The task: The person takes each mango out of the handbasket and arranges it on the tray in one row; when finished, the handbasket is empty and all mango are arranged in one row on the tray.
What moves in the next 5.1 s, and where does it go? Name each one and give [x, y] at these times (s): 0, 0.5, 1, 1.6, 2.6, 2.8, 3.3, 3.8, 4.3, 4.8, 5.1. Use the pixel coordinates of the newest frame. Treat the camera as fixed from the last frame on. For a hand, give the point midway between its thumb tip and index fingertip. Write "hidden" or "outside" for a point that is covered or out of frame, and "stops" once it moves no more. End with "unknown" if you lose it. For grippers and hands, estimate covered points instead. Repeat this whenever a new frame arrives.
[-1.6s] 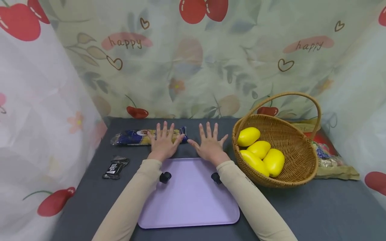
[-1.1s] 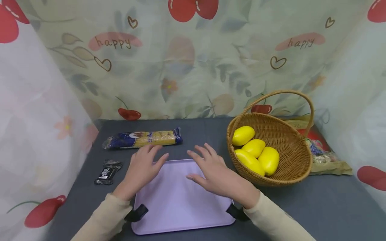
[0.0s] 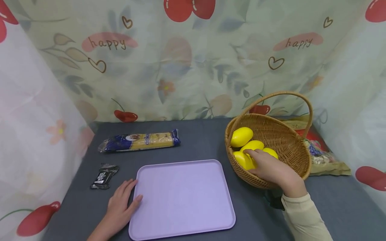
yellow mango: [245, 161] [248, 159] [250, 154] [173, 176] [148, 184] stops
right hand: [244, 161] [246, 159] [246, 152] [178, 174] [150, 180] [149, 179] [152, 179] [209, 165] [241, 136] [236, 136] [236, 137]

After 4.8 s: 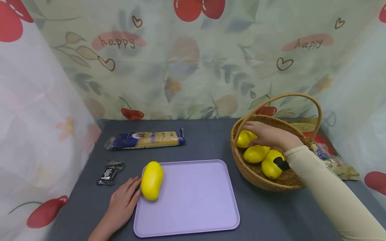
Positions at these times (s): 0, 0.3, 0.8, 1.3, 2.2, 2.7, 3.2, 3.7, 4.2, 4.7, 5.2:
yellow mango: [246, 139] [245, 139] [247, 137] [247, 137] [263, 134] [273, 144] [240, 152] [191, 167] [178, 178] [175, 181] [174, 180]
right hand: [242, 137] [242, 138] [243, 136] [244, 136] [261, 133] [270, 142] [241, 154] [195, 160] [181, 168] stops

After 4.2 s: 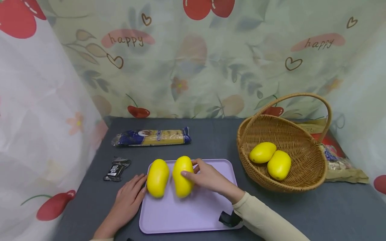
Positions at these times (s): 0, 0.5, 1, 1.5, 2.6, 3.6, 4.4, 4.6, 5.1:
right hand: [187, 167] [184, 169] [184, 167] [185, 167] [195, 166] [256, 145] [258, 149] stops

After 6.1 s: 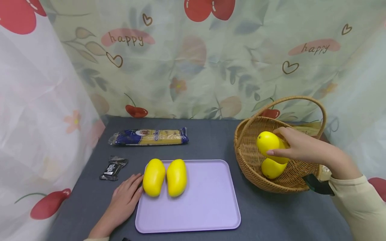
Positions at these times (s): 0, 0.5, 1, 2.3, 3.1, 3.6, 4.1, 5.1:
yellow mango: [271, 147] [268, 150] [232, 166] [198, 175] stops
right hand: [267, 144] [264, 149] [228, 158] [198, 162] [200, 165] [200, 165] [212, 168] [263, 163]

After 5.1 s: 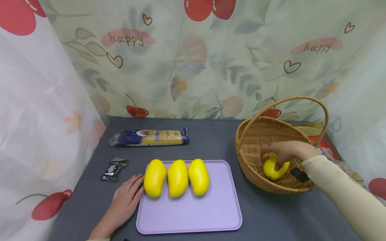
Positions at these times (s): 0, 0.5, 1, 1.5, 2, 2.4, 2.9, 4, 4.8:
yellow mango: [276, 167] [277, 167] [279, 170] [271, 164] [271, 164] [270, 163] [270, 163] [274, 154] [227, 179]
right hand: [265, 163] [261, 162] [266, 166] [260, 154] [261, 156] [261, 157] [261, 158] [268, 147] [224, 176]

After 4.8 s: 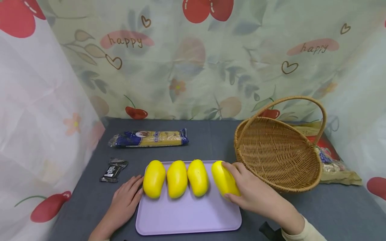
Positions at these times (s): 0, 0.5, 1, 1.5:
yellow mango: [226, 179] [221, 179] [219, 176] [218, 175]
right hand: [223, 176] [219, 175] [217, 171] [216, 171]

